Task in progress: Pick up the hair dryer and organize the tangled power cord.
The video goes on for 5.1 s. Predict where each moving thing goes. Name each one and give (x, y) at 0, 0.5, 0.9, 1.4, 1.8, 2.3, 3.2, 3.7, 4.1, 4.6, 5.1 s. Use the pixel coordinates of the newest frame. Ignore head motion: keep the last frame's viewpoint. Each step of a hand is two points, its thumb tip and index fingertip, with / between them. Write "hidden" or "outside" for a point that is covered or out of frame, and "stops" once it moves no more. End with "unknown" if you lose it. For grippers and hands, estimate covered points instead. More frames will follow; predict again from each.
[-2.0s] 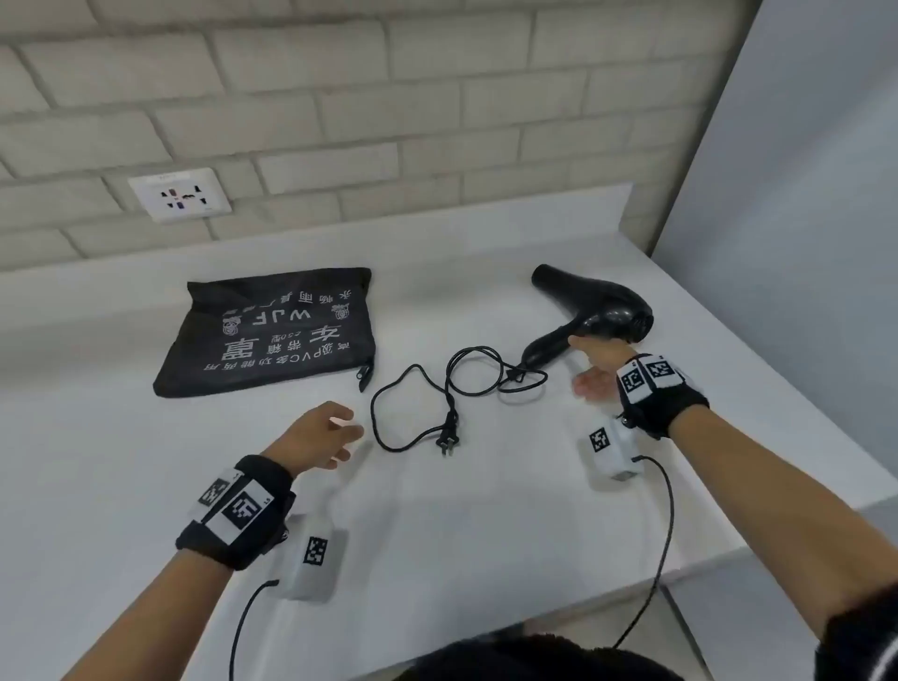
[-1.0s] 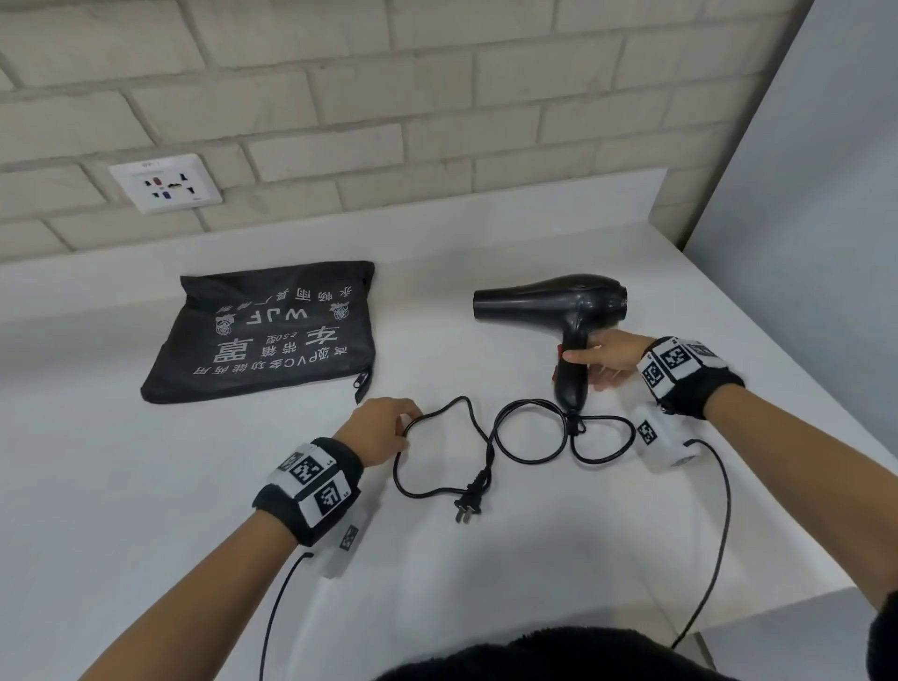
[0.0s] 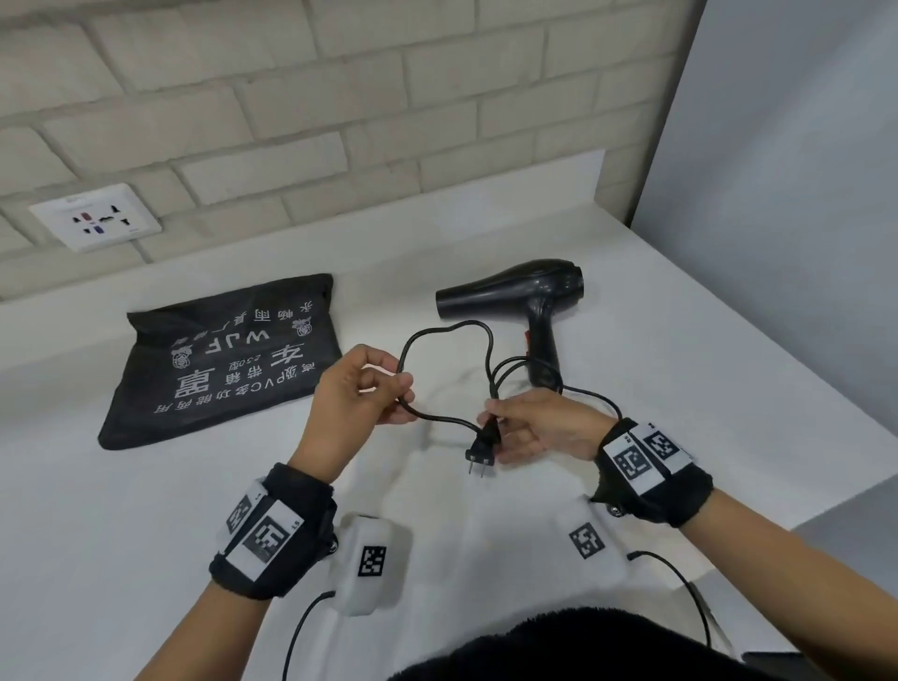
left hand: (408, 377)/(400, 373) (363, 411)/(369, 405) (452, 420)/(456, 418) (454, 410)/(458, 415) (434, 402)/(433, 389) (447, 456)/(439, 461) (336, 385)/(357, 375) (494, 379)/(495, 339) (460, 360)/(457, 369) (442, 333)/(428, 330) (462, 324)/(471, 323)
right hand: (480, 405)/(478, 426) (465, 393)/(457, 377) (458, 400)/(450, 383) (467, 442)/(455, 405) (493, 377)/(493, 367) (489, 342)/(482, 357) (527, 365)/(498, 350) (505, 356)/(479, 350) (547, 306)/(523, 302) (569, 243)/(550, 256) (498, 318)/(479, 308)

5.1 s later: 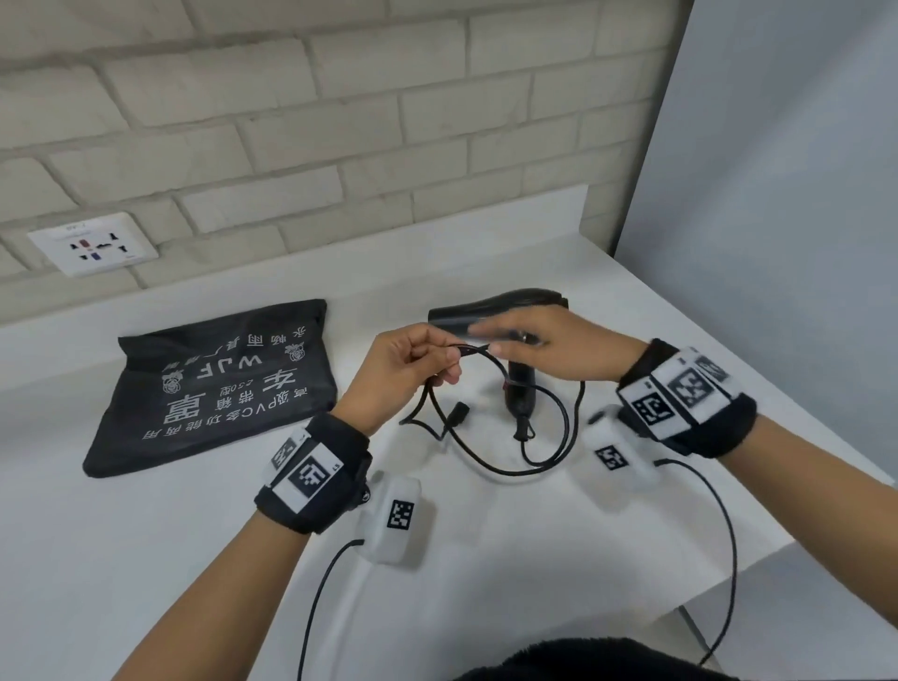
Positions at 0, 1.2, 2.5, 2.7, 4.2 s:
left hand: (454, 352)/(462, 351) (428, 371)/(423, 380) (389, 361)/(408, 375) (309, 325)/(343, 348) (435, 278)/(434, 283)
right hand: (488, 346)/(470, 335) (533, 268)/(523, 288) (451, 406)/(439, 398) (573, 367)/(553, 349) (531, 347)/(510, 318)

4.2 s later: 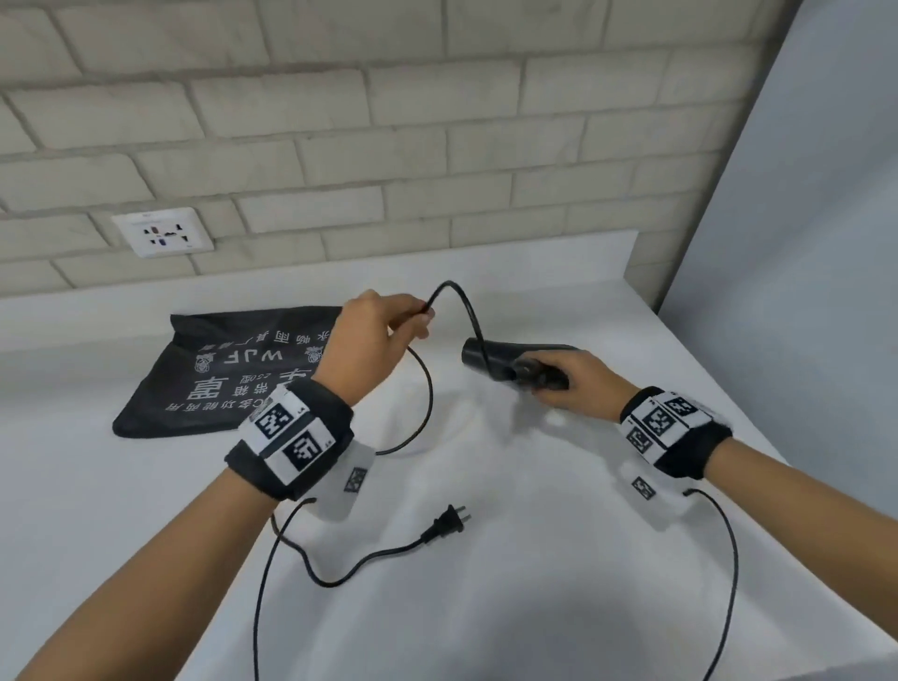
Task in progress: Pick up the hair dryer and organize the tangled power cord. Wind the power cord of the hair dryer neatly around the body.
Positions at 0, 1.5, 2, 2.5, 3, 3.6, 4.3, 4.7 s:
black hair dryer with power cord: (522, 364) (508, 457) (507, 451) (518, 445) (540, 434) (522, 428) (521, 418) (513, 417)
left hand: (429, 312)/(431, 316) (433, 512)/(439, 521) (490, 272)/(505, 253) (448, 288)/(442, 298) (393, 361)/(398, 368) (522, 376)/(517, 379) (501, 243)/(491, 263) (485, 242)/(485, 260)
right hand: (529, 394)/(514, 360) (516, 342)/(512, 321) (529, 304)/(490, 316) (523, 292)/(523, 322) (576, 272)/(579, 297) (527, 271)/(517, 288) (523, 247)/(492, 290) (510, 250)/(513, 276)

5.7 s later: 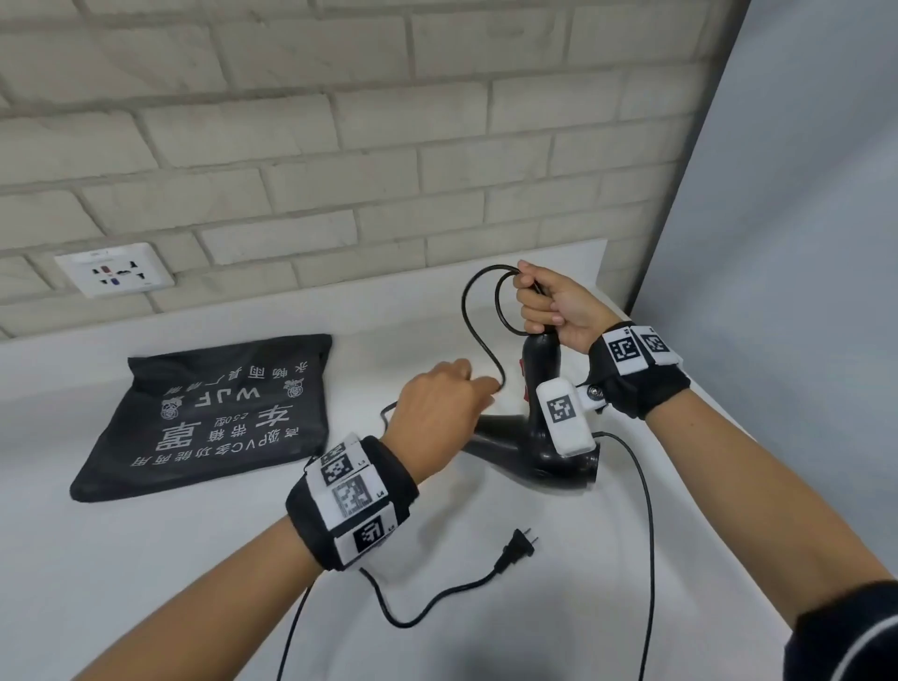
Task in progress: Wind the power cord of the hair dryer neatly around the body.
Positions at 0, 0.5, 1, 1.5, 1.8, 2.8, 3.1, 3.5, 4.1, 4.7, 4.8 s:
black hair dryer with power cord: (533, 444) (531, 446) (537, 454) (539, 455) (542, 451) (551, 439) (553, 441) (544, 444) (531, 448) (540, 456) (540, 456)
left hand: (490, 394)/(484, 389) (489, 271)/(505, 279) (475, 285)/(484, 299) (473, 285)/(486, 292) (508, 377)/(492, 352) (413, 358)/(407, 296) (421, 410)/(444, 344) (525, 386)/(537, 391) (507, 269)/(504, 282) (504, 311)/(503, 291) (499, 308)/(507, 294)
right hand: (517, 260)/(527, 285) (504, 278)/(512, 301) (512, 281)/(517, 304) (513, 275)/(524, 300) (531, 268)/(539, 293) (557, 259)/(562, 285) (565, 259)/(569, 284) (540, 273)/(539, 290) (514, 288)/(511, 303) (521, 265)/(519, 306) (517, 265)/(520, 305)

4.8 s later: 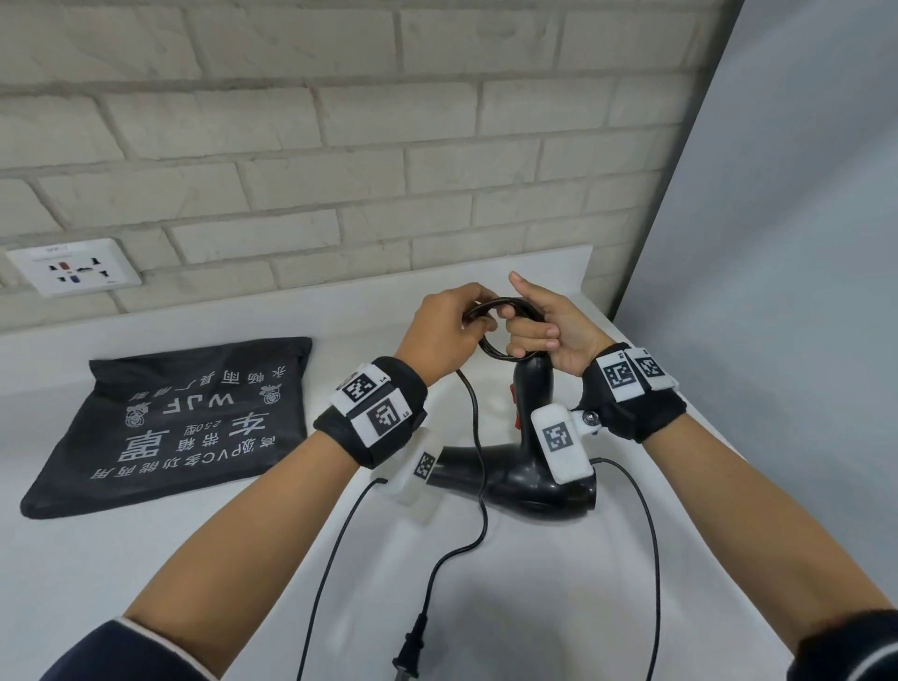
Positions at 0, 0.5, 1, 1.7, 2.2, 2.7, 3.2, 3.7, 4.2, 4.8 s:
left hand: (488, 317)/(495, 302) (482, 315)/(492, 315) (458, 287)/(463, 297) (439, 380)/(445, 372) (428, 565)/(424, 565) (414, 560)/(417, 552) (389, 318)/(396, 318) (441, 333)/(450, 328) (466, 331)/(476, 325) (493, 363)/(492, 349)
right hand: (506, 273)/(510, 315) (508, 284)/(522, 316) (500, 285)/(531, 320) (528, 279)/(549, 311) (519, 278)/(542, 311) (515, 281)/(538, 313) (520, 279)/(540, 310) (500, 289)/(527, 320) (500, 286)/(526, 321) (515, 282)/(531, 315)

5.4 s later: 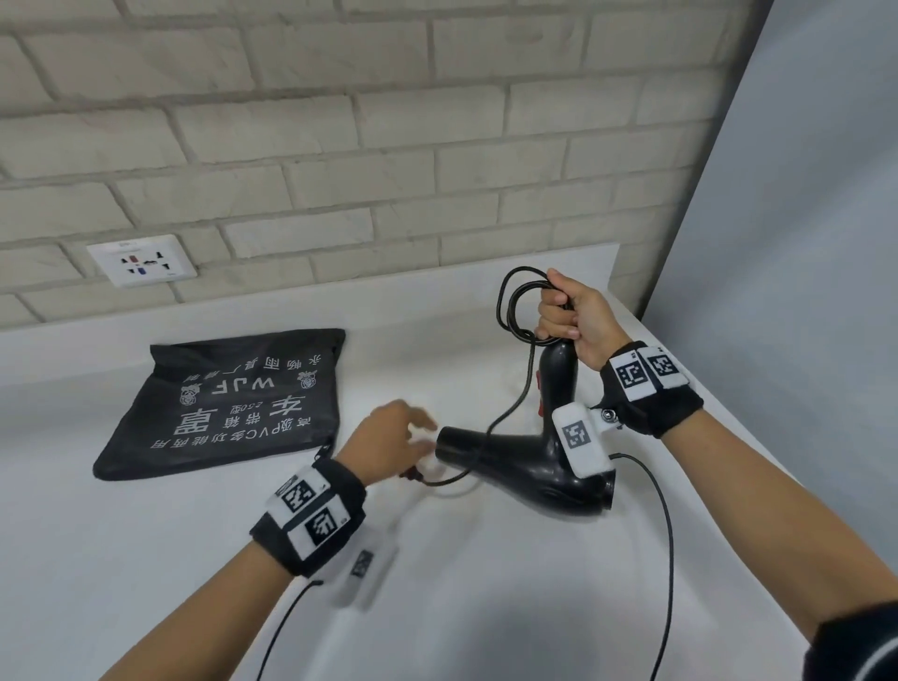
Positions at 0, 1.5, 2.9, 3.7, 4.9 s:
left hand: (434, 440)/(436, 429) (493, 304)/(497, 305) (496, 301)/(506, 315) (418, 463)/(414, 463) (506, 291)/(523, 315)
right hand: (545, 268)/(560, 301) (535, 276)/(556, 308) (513, 275)/(526, 311) (523, 268)/(539, 299) (530, 265)/(544, 298)

